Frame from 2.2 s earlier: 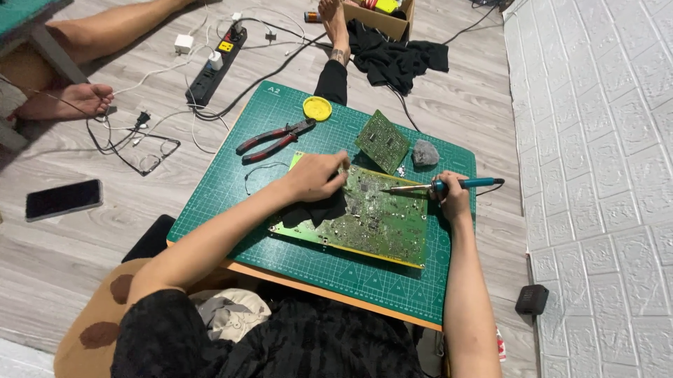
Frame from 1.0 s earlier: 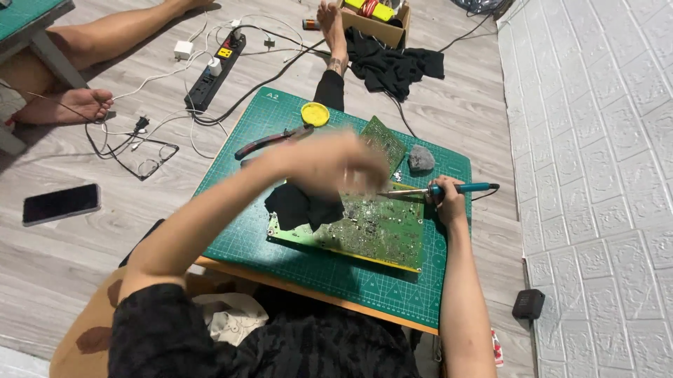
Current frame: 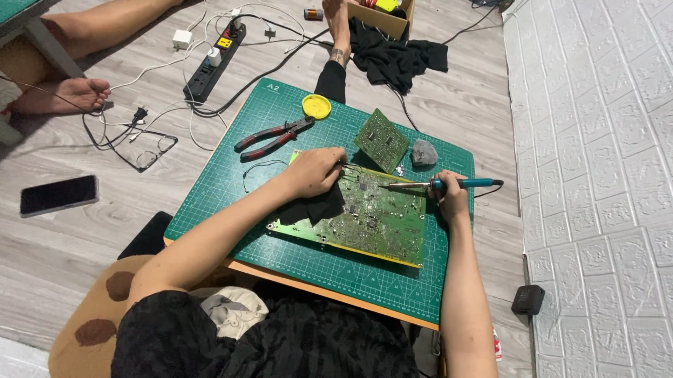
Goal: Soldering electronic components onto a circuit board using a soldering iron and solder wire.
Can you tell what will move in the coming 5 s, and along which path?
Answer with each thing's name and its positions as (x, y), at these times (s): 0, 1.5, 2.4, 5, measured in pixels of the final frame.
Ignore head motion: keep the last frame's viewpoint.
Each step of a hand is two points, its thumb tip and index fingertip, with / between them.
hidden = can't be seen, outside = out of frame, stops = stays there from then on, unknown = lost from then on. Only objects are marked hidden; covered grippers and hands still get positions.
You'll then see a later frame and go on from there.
left hand: (338, 167)/(341, 162) (321, 358)/(284, 361) (295, 367)/(284, 374) unknown

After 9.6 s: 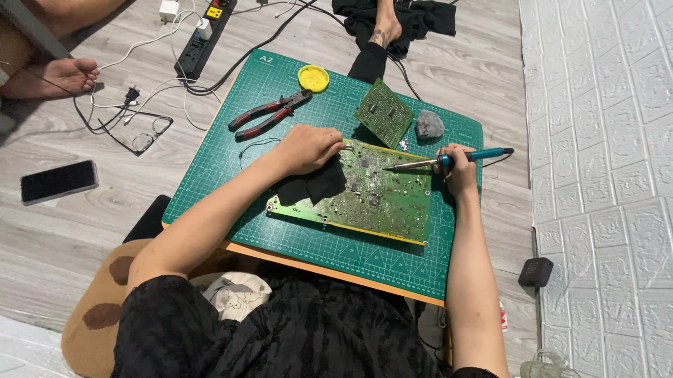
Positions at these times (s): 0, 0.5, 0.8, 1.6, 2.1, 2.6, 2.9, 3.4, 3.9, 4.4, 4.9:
teal soldering iron: (447, 160) (448, 158) (496, 159) (504, 146) (534, 112) (460, 132) (462, 132) (468, 146) (474, 146) (485, 145) (490, 137)
metal tweezers: (343, 146) hidden hidden hidden hidden hidden hidden (222, 54) (230, 63) (238, 73) (232, 50)
left hand: (341, 143)/(337, 144) (346, 179)/(340, 171) (331, 275)/(335, 257) (343, 243)/(350, 208) (354, 168)/(358, 144) (351, 152)/(350, 134) (350, 150)/(350, 131) (236, 55)/(234, 63) (232, 49)/(238, 65) (261, 74)/(245, 71) (260, 58)/(245, 51)
right hand: (446, 146)/(449, 163) (450, 146)/(449, 160) (504, 145)/(494, 152) (512, 136)/(501, 146) (547, 107)/(538, 111) (473, 123)/(462, 127) (475, 124)/(463, 130) (476, 136)/(467, 142) (484, 134)/(479, 139) (494, 134)/(490, 141) (496, 128)/(493, 134)

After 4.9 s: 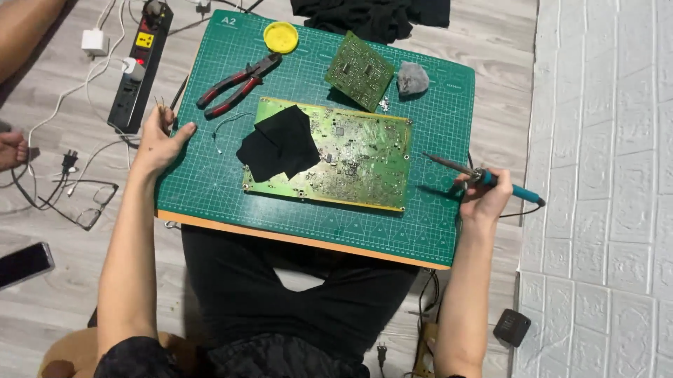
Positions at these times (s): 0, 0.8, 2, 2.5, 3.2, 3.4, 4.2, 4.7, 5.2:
teal soldering iron: (486, 178) (457, 143) (451, 149) (453, 148) (447, 152) (447, 155) (447, 155) (447, 155) (452, 153)
metal tweezers: (163, 111) (348, 93) (353, 121) (348, 128) (340, 133) stops
left hand: (194, 122)/(173, 120) (344, 102)/(358, 70) (344, 122)/(353, 113) (336, 127)/(346, 123) (330, 131)/(338, 129) (332, 136)/(338, 132) stops
right hand: (492, 167)/(489, 174) (462, 125)/(463, 132) (478, 122)/(454, 142) (476, 119)/(453, 140) (471, 123)/(450, 143) (460, 129)/(451, 146) (446, 135)/(449, 150) (451, 134)/(457, 152) (454, 134)/(461, 150)

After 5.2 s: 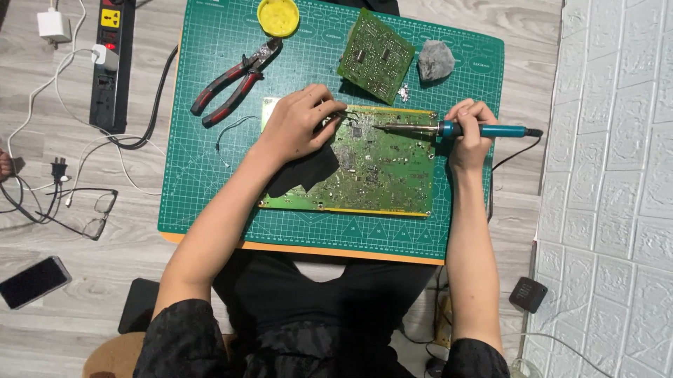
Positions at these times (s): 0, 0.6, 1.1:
teal soldering iron: (452, 129) (443, 156) (449, 141)
left hand: (339, 117)/(340, 111) (335, 113)/(334, 108) (337, 108)/(343, 97)
right hand: (459, 110)/(461, 127) (457, 137)/(454, 154) (461, 126)/(461, 138)

